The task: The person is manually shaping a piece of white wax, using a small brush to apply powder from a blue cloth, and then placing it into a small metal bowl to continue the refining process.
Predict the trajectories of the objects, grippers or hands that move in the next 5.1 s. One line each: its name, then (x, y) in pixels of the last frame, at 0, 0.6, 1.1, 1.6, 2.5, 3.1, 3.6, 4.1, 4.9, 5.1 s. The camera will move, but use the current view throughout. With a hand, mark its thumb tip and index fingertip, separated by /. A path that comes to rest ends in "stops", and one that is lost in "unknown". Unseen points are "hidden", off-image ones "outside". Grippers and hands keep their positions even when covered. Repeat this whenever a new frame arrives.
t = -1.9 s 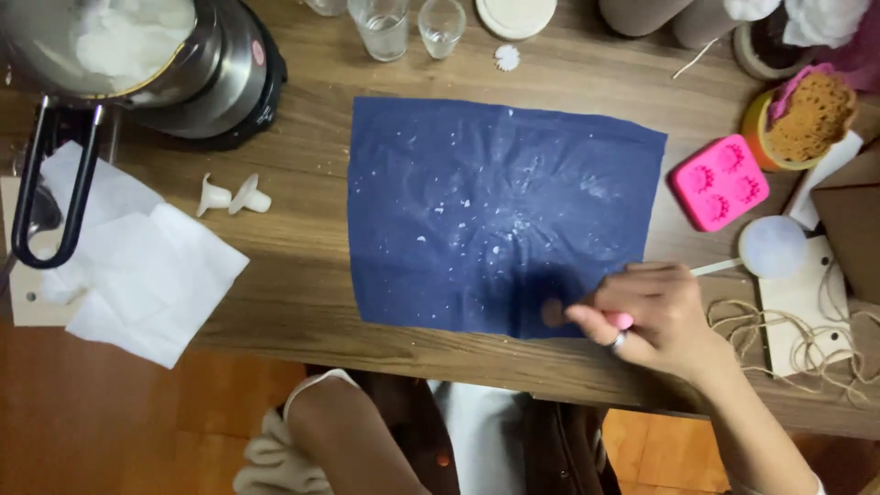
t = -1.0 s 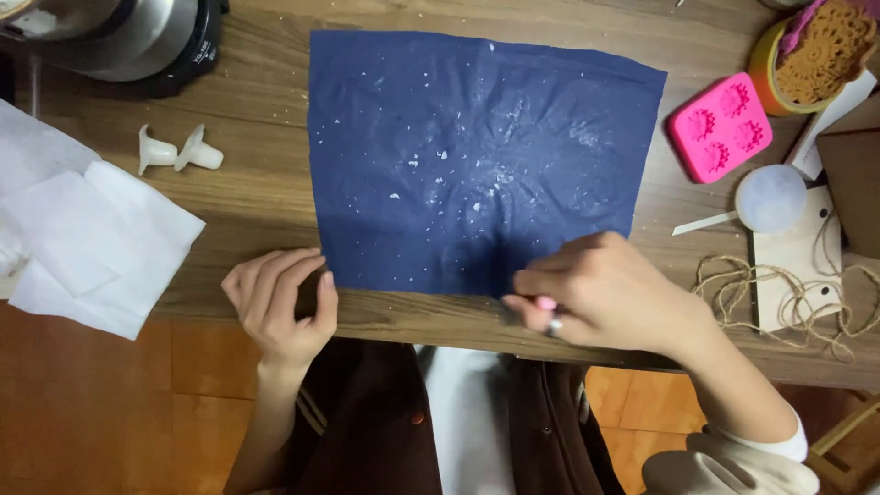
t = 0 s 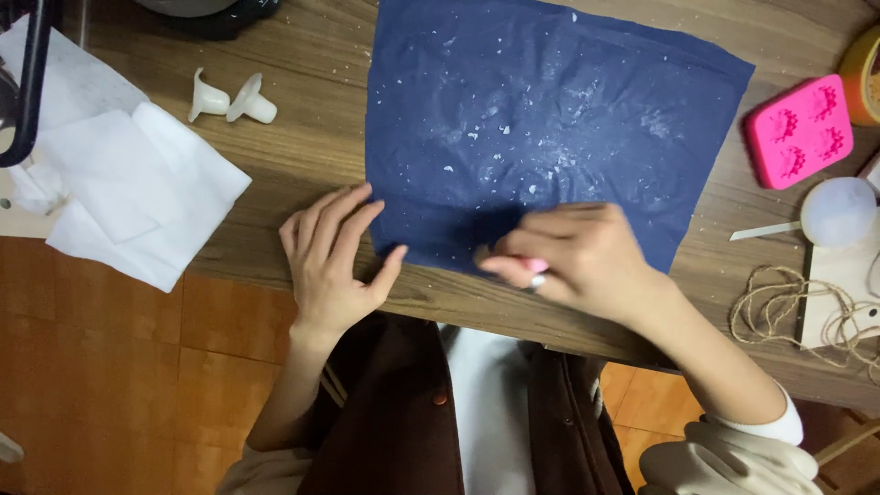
pink-handled makeup brush: (514, 261) (482, 321) (513, 306) (485, 293) (440, 239) (464, 132) (407, 113) (391, 76) (379, 194) (410, 219)
left hand: (399, 238)/(381, 207) (408, 236)/(376, 190) (399, 228)/(375, 191) (382, 225)/(374, 193) (364, 225)/(362, 190) (395, 231)/(373, 192) (387, 228)/(376, 197) (376, 229)/(374, 209) (339, 270)/(352, 267) (348, 263)/(361, 254)
right hand: (490, 268)/(515, 272) (450, 324)/(480, 321) (494, 301)/(509, 305) (475, 292)/(492, 294) (421, 253)/(441, 243) (449, 132)/(472, 141) (353, 117)/(382, 131) (350, 56)/(395, 105) (368, 198)/(392, 210) (389, 225)/(403, 244)

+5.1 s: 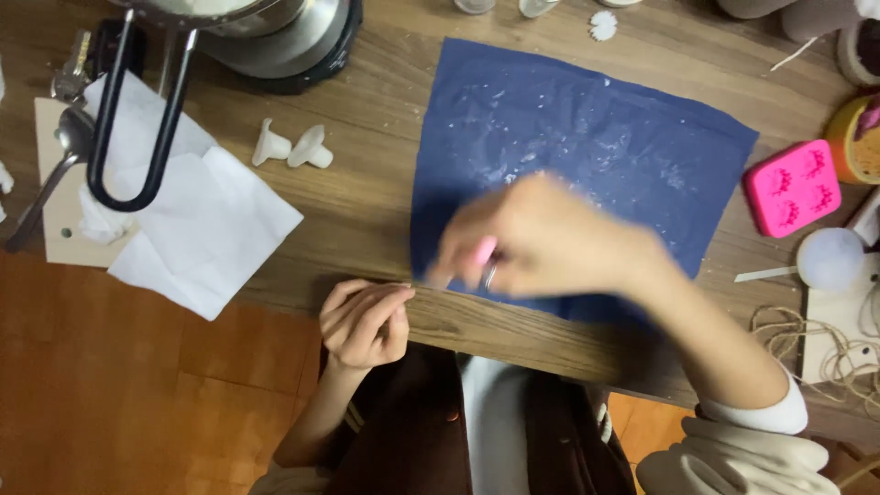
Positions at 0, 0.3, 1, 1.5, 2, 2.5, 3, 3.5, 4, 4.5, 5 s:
pink-handled makeup brush: (467, 261) (489, 215) (452, 333) (493, 260) (466, 132) (416, 87) (458, 106) (460, 110) (451, 82) (444, 105) (451, 37)
left hand: (399, 298)/(410, 289) (389, 305)/(399, 292) (384, 323)/(371, 299) (415, 267)/(424, 236) (434, 274)/(426, 233) (446, 273)/(434, 226) (443, 270)/(434, 225) (441, 270)/(430, 225) (442, 272)/(435, 223) stops
right hand: (451, 267)/(458, 283) (463, 229)/(468, 234) (444, 334)/(455, 335) (479, 268)/(498, 271) (451, 148)/(475, 151) (395, 99)/(436, 107) (419, 95)/(472, 114) (446, 102)/(472, 135) (429, 51)/(471, 92) (419, 94)/(449, 113) (412, 32)/(433, 39)

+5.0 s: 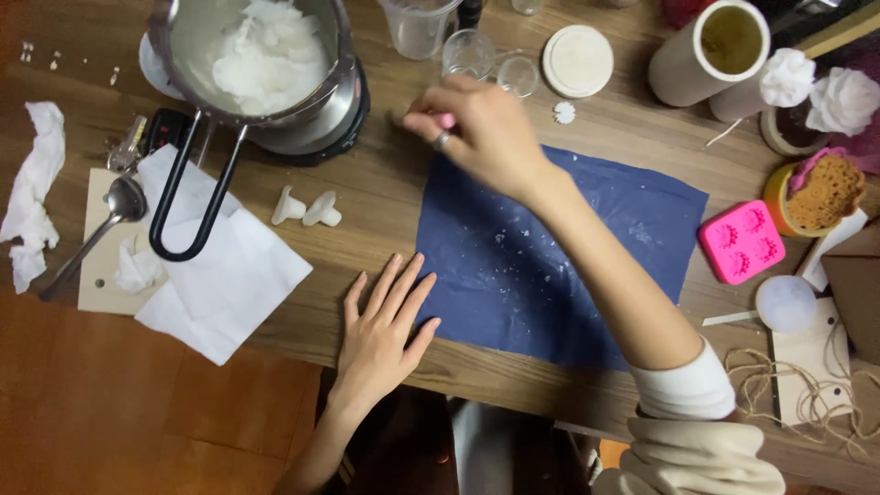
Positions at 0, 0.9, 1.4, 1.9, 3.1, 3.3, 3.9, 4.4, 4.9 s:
pink-handled makeup brush: (441, 124) (517, 128) (605, 149) (682, 166) (662, 193) (649, 143) (568, 126) (569, 169) (642, 223)
left hand: (437, 316)/(433, 273) (435, 311)/(434, 274) (435, 310)/(434, 274) (413, 313)/(435, 279) (418, 310)/(432, 284) (421, 309)/(432, 284) (428, 309)/(434, 282) stops
right hand: (410, 121)/(427, 125) (495, 119)/(498, 143) (588, 132)/(590, 165) (688, 125)/(671, 161) (659, 157)/(670, 200) (650, 117)/(623, 145) (570, 118)/(573, 143) (558, 147)/(558, 182) (643, 198)/(624, 218)

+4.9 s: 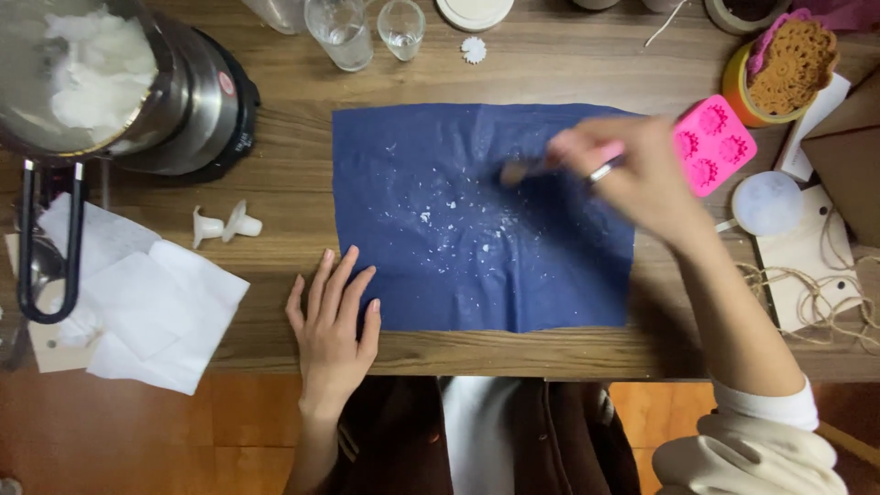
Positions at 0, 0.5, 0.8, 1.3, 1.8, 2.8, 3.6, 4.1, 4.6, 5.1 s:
pink-handled makeup brush: (564, 161) (540, 196) (573, 136) (634, 130) (567, 185) (399, 234) (376, 227) (396, 235) (430, 274) (383, 329)
left hand: (374, 299)/(374, 271) (376, 300)/(373, 271) (376, 300)/(374, 272) (378, 301)/(376, 272) (377, 302)/(374, 272) (360, 310)/(368, 298) (359, 310)/(365, 300) (353, 316)/(362, 308) (336, 317)/(339, 315) (348, 309)/(347, 312)
right hand: (555, 133)/(546, 160) (540, 197)/(534, 200) (558, 143)/(556, 146) (622, 119)/(620, 141) (558, 165)/(570, 189) (382, 245)/(384, 240) (353, 233)/(371, 238) (380, 237)/(397, 246) (420, 279)/(437, 282) (378, 338)/(397, 331)

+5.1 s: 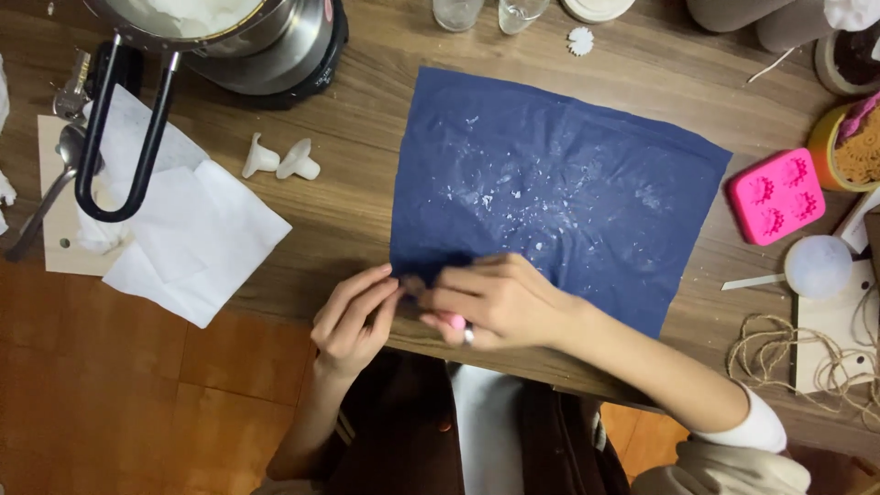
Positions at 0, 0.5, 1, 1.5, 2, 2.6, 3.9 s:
pink-handled makeup brush: (439, 307) (454, 267) (529, 276) (589, 277) (594, 228) (594, 238) (675, 272)
left hand: (398, 278)/(398, 280) (407, 276)/(408, 265) (428, 278)/(413, 240) (430, 281)/(419, 242) (418, 276)/(416, 243) (445, 297)/(421, 232) (447, 294)/(424, 231)
right hand: (435, 315)/(449, 311) (450, 271)/(453, 271) (517, 278)/(521, 281) (574, 278)/(573, 279) (579, 233)/(582, 236) (583, 247)/(578, 254) (669, 281)/(651, 282)

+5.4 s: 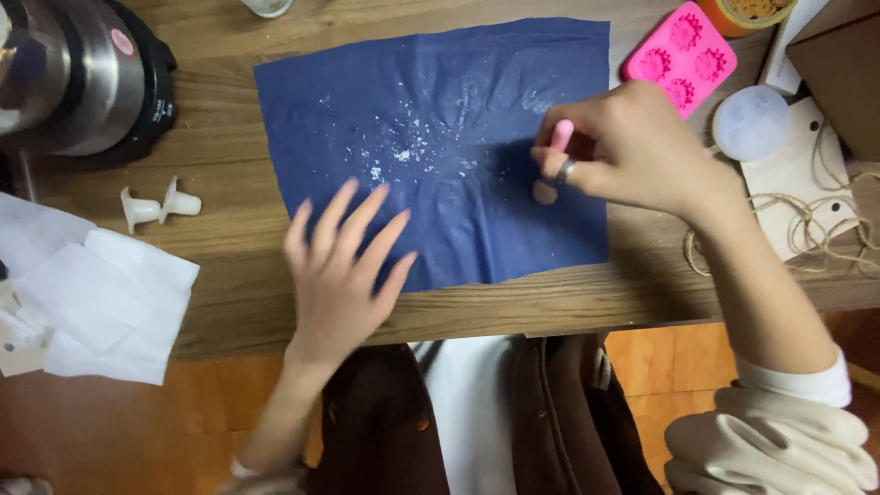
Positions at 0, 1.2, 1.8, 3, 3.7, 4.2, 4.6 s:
pink-handled makeup brush: (554, 159) (476, 141) (497, 163) (486, 175) (492, 159) (486, 156) (503, 165)
left hand: (411, 247)/(404, 214) (517, 298)/(508, 236) (517, 294)/(507, 242) (510, 289)/(502, 233) stops
right hand: (539, 157)/(548, 166) (465, 138)/(482, 152) (472, 154)/(494, 170) (480, 182)/(481, 177) (455, 168)/(457, 167) (439, 180)/(445, 166) (471, 171)/(503, 181)

